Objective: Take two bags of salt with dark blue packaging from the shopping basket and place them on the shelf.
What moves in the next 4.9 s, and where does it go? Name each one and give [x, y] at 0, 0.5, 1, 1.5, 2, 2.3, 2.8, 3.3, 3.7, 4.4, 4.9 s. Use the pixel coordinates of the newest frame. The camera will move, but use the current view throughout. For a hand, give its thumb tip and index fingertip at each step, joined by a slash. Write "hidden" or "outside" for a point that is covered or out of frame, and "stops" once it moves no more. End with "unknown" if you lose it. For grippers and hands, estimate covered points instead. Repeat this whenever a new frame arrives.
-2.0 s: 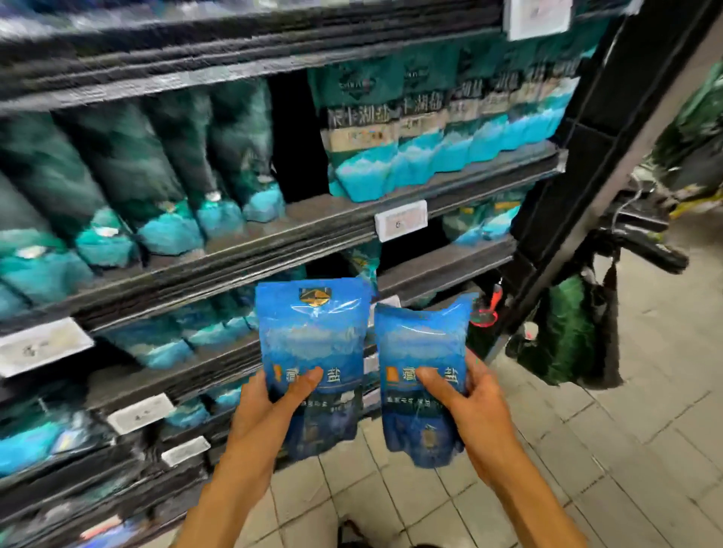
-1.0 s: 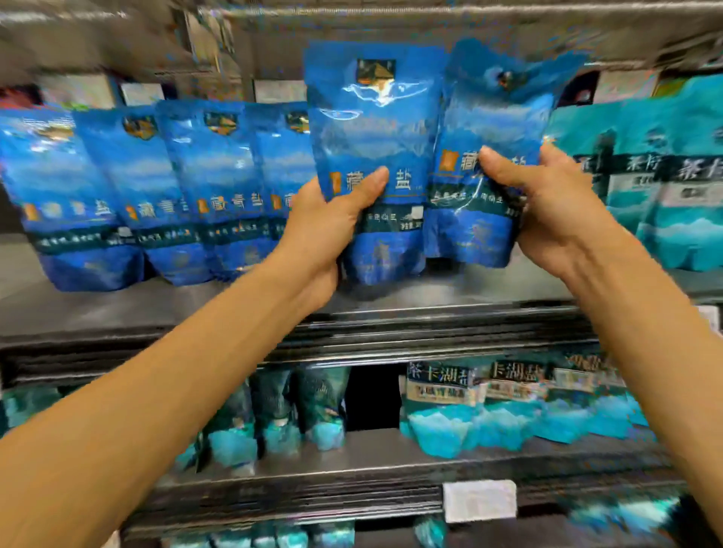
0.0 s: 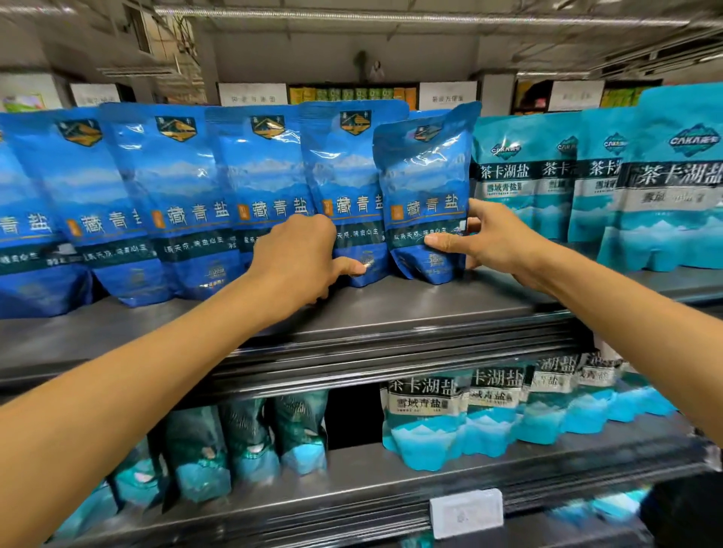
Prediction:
left hand: [372, 262]/[321, 276] [342, 233]/[313, 267] [220, 273]/[229, 303] outside outside outside unknown
right hand: [424, 238]/[425, 220] [434, 223]/[467, 215] [351, 299]/[360, 290] outside outside outside outside unknown

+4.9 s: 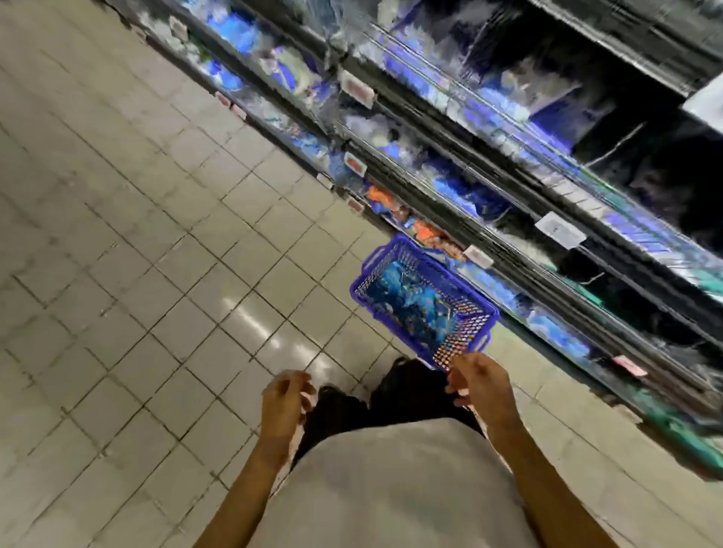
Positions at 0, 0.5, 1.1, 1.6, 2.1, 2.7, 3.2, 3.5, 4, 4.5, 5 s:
dark blue salt bag: hidden hidden [415, 286] [413, 290] [397, 295] [423, 302] [510, 331] [580, 446] outside outside outside
dark blue salt bag: hidden hidden [443, 307] [443, 313] [444, 318] [466, 319] [546, 439] outside outside outside outside
left hand: [300, 379]/[312, 382] [376, 305]/[381, 313] [411, 292]/[405, 293] [405, 306]/[417, 284] [394, 305]/[393, 292] [419, 313]/[423, 305] [510, 325]/[509, 322] [598, 458]/[567, 435] outside outside outside
right hand: [455, 361]/[452, 371] [457, 343]/[451, 345] [439, 317]/[429, 317] unknown

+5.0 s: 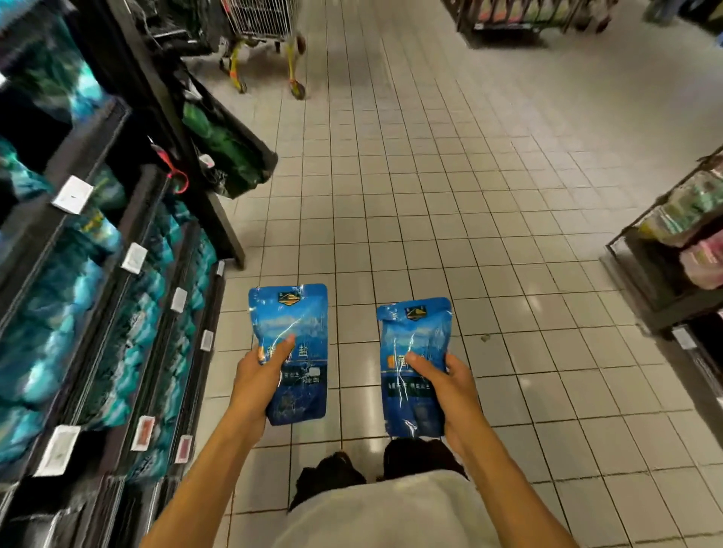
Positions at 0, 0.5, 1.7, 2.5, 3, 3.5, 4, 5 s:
dark blue salt bag: [293, 354] [232, 201] hidden hidden hidden hidden hidden hidden
dark blue salt bag: [413, 366] [324, 170] hidden hidden hidden hidden hidden hidden
left hand: [290, 338]/[292, 340] [227, 195]/[230, 203] unknown
right hand: [408, 360]/[414, 351] [323, 177]/[327, 179] unknown

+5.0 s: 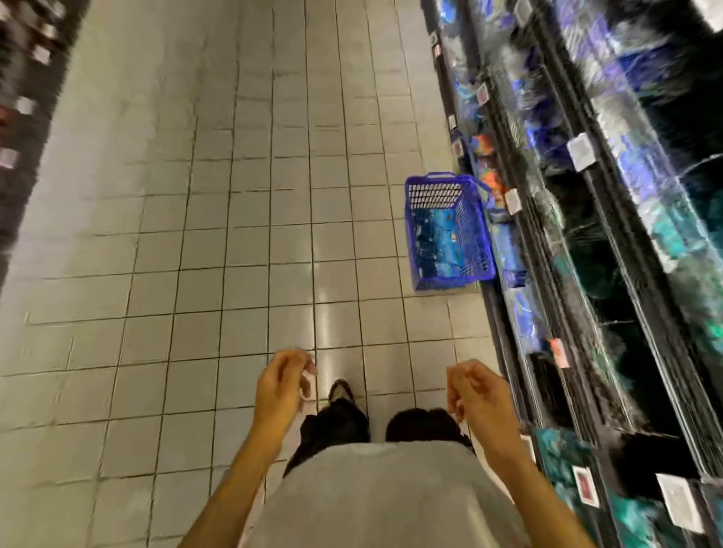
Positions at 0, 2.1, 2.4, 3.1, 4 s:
dark blue salt bag: hidden [438, 216] [439, 218] [437, 211] [509, 120]
dark blue salt bag: hidden [442, 252] [442, 251] [436, 241] [464, 183]
right hand: [449, 371]/[452, 388] [435, 251]/[433, 260] [440, 246]/[439, 258] [431, 239]/[437, 243] [453, 171]/[461, 197]

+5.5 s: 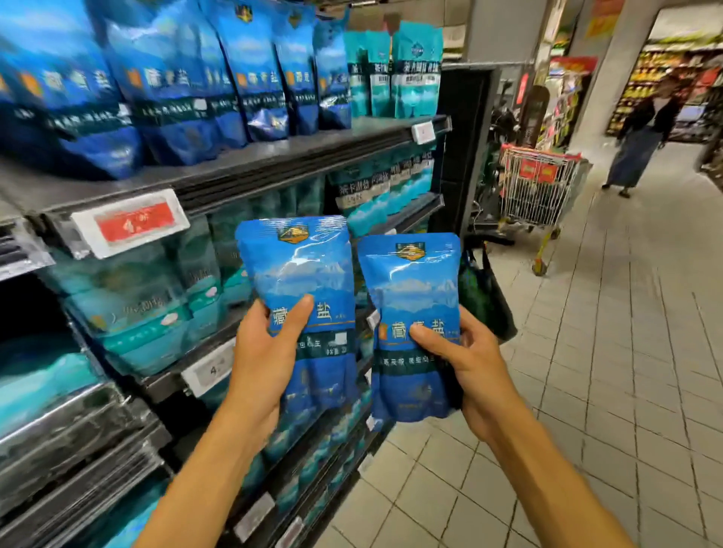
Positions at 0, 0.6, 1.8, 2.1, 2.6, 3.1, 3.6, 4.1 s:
dark blue salt bag: [303, 314] [249, 57] [234, 71] [234, 71] hidden hidden hidden hidden
dark blue salt bag: [413, 325] [326, 62] [285, 70] [285, 70] hidden hidden hidden hidden
left hand: [308, 299]/[302, 280] [257, 50]/[238, 51] [257, 127]/[217, 119] [242, 140]/[240, 158] outside outside unknown
right hand: [413, 330]/[415, 306] [322, 76]/[320, 67] [294, 115]/[316, 109] [314, 138]/[322, 142] [336, 458]/[344, 458] outside outside unknown

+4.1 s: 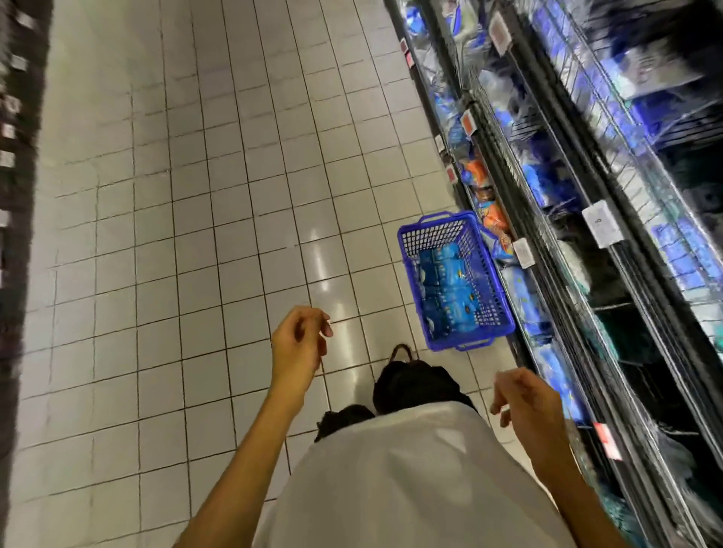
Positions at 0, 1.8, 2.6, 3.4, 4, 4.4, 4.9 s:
dark blue salt bag: hidden [443, 274] [446, 242] [538, 287] outside outside outside
dark blue salt bag: hidden [452, 317] [461, 290] [485, 397] outside outside outside
left hand: [314, 315]/[329, 321] [439, 286]/[434, 275] [438, 252]/[442, 253] [518, 294]/[540, 295] outside outside outside
right hand: [498, 380]/[497, 395] [436, 306]/[442, 323] [453, 286]/[460, 291] [498, 392]/[498, 395] outside outside outside

